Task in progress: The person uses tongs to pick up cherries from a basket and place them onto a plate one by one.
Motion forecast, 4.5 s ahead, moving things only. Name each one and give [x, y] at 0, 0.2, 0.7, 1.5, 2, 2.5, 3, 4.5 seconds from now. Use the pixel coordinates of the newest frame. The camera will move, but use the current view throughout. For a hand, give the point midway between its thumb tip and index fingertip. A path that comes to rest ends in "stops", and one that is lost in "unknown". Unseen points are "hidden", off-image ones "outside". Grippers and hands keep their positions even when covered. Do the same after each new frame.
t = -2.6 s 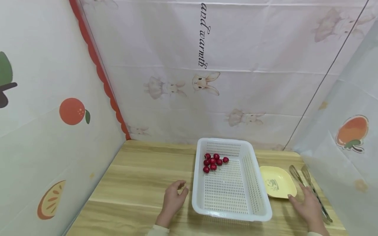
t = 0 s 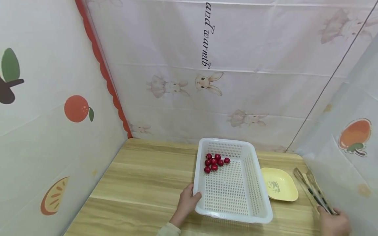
metal tongs: [315, 193] [316, 193] [316, 192] [314, 186] [306, 182] [299, 173] [291, 168] [259, 159]
right hand: [324, 208] [327, 206] [322, 199] [320, 197] [313, 191] [307, 186] [299, 178] [269, 162]

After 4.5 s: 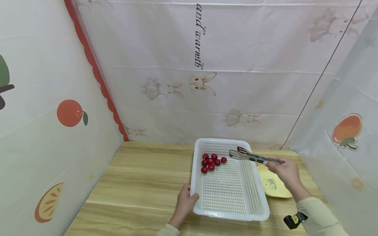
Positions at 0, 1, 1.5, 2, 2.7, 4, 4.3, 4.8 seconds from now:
metal tongs: [254, 157] [241, 155] [236, 157] [236, 157] [239, 154] [264, 160] [273, 161] [285, 169]
red cherry: [224, 160] [224, 160] [223, 160] [225, 158] [225, 155] [244, 155] [251, 154] [263, 158]
right hand: [264, 160] [247, 155] [241, 155] [240, 155] [244, 152] [273, 161] [283, 165] [295, 174]

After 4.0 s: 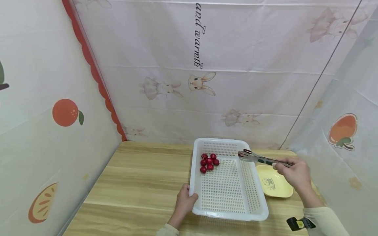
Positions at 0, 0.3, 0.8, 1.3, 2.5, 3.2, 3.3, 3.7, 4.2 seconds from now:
metal tongs: [263, 160] [272, 161] [284, 169] [286, 174] [283, 181] [287, 173] [286, 170] [277, 163] [263, 160]
red cherry: [243, 155] [250, 154] [262, 158] [264, 162] [263, 171] stops
right hand: [273, 162] [282, 165] [294, 174] [295, 182] [292, 188] [296, 180] [295, 179] [287, 170] [273, 166]

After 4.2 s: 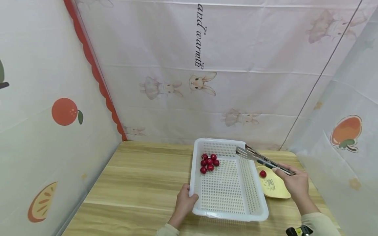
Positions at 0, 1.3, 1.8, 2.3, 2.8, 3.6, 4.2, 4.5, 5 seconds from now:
metal tongs: [263, 160] [238, 162] [234, 162] [232, 161] [233, 157] [243, 165] [257, 168] [265, 168] [278, 171]
red cherry: [216, 163] [216, 163] [216, 163] [218, 162] [219, 158] [226, 163] [237, 162] [244, 160] [256, 160]
right hand: [273, 166] [245, 162] [239, 161] [236, 161] [237, 158] [251, 167] [267, 171] [276, 171] [287, 176]

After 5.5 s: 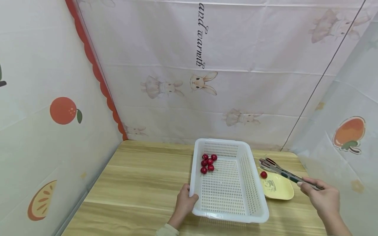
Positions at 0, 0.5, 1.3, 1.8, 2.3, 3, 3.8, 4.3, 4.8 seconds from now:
metal tongs: [286, 174] [289, 180] [292, 181] [289, 173] [279, 165] [265, 158] [247, 154] [237, 154] [231, 157]
red cherry: [266, 163] [270, 169] [271, 176] stops
right hand: [296, 181] [297, 188] [300, 189] [297, 181] [287, 173] [274, 165] [256, 159] [245, 156] [237, 158]

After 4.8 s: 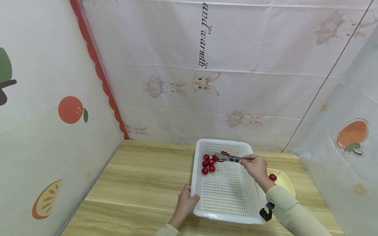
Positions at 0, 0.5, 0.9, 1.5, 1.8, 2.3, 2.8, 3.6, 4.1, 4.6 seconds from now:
metal tongs: [233, 158] [230, 159] [230, 159] [233, 158] [238, 160] [242, 165] [251, 168] [271, 168] [282, 172] [289, 174]
red cherry: [215, 158] [215, 158] [217, 158] [220, 156] [223, 157] [226, 161] [233, 162] [250, 158] [259, 159] [268, 161]
right hand: [239, 159] [234, 160] [234, 160] [239, 158] [244, 161] [250, 167] [261, 171] [283, 174] [292, 178] [300, 181]

